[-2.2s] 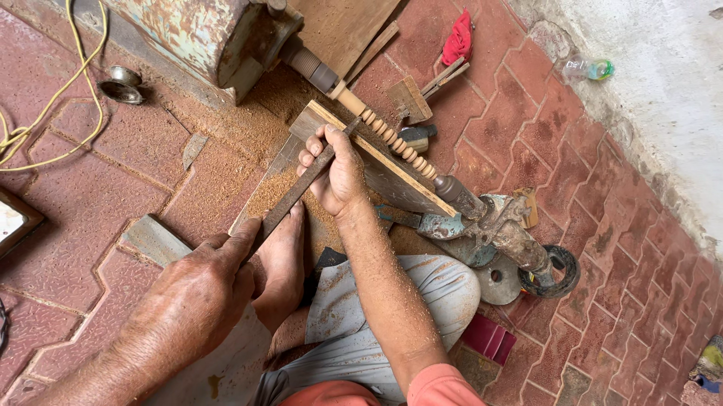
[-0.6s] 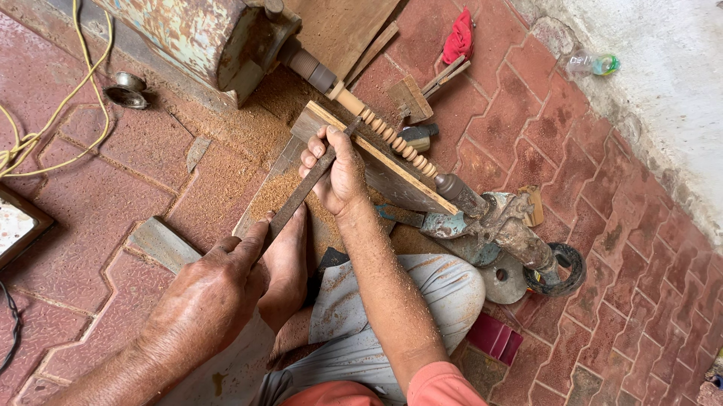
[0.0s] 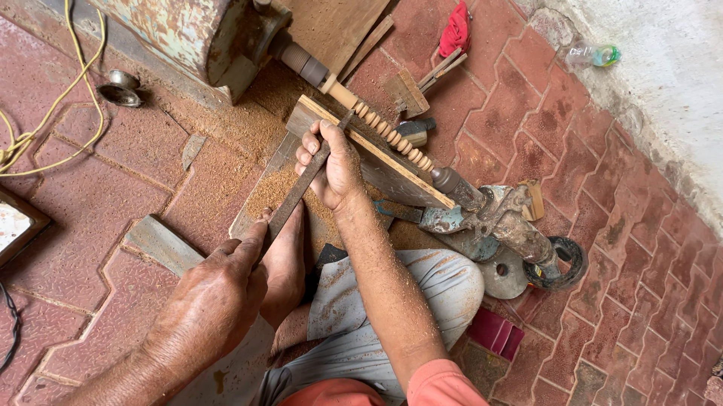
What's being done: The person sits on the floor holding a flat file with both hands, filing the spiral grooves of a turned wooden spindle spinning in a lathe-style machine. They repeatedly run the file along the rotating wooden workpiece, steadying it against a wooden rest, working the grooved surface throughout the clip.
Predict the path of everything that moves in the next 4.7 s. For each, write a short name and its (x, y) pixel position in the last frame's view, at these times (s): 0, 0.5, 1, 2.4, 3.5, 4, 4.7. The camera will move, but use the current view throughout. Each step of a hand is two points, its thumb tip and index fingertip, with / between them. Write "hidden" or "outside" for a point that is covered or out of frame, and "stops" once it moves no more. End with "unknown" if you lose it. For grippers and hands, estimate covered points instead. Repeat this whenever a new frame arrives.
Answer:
left hand: (262, 276)/(259, 222) (266, 280)/(263, 226) (260, 273)/(263, 252) (274, 267)/(266, 236) (285, 269)/(274, 239) (266, 255)/(279, 264) (262, 249)/(283, 259)
right hand: (325, 122)/(317, 131) (326, 123)/(318, 134) (339, 124)/(317, 136) (336, 119)/(318, 134) stops

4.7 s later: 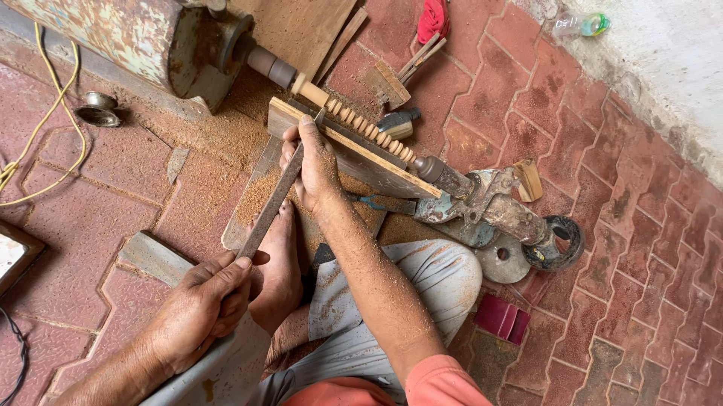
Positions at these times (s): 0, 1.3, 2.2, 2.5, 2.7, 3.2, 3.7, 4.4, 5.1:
flat metal file: (280, 191) (276, 188) (274, 190) (272, 189) (266, 189) (255, 181) (251, 184) (248, 179) (254, 181)
left hand: (243, 256)/(267, 264) (238, 252)/(258, 256) (237, 251)/(257, 258) (221, 251)/(241, 263) (223, 266)/(225, 279) (215, 254)/(212, 232) (214, 248)/(215, 228) (202, 243)/(209, 234) (213, 249)/(217, 230)
right hand: (309, 119)/(290, 139) (308, 116)/(289, 135) (308, 116)/(289, 136) (304, 120)/(285, 137) (297, 123)/(281, 132) (305, 111)/(288, 126) stops

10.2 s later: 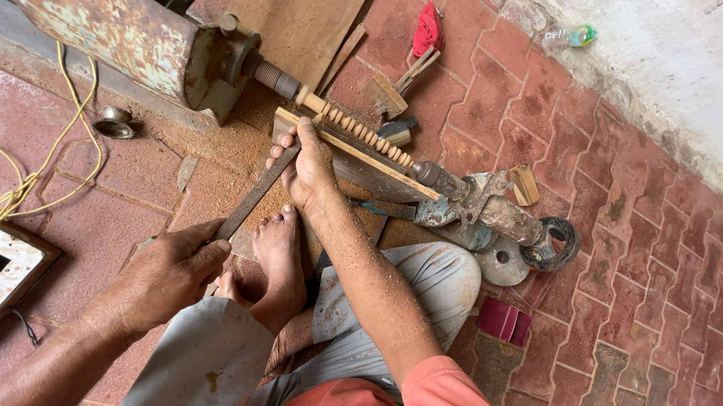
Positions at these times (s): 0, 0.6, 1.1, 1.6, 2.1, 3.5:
left hand: (232, 243)/(230, 227) (240, 257)/(235, 243) (238, 256)/(230, 238) (237, 252)/(231, 239) (236, 252)/(232, 235) (233, 246)/(228, 232)

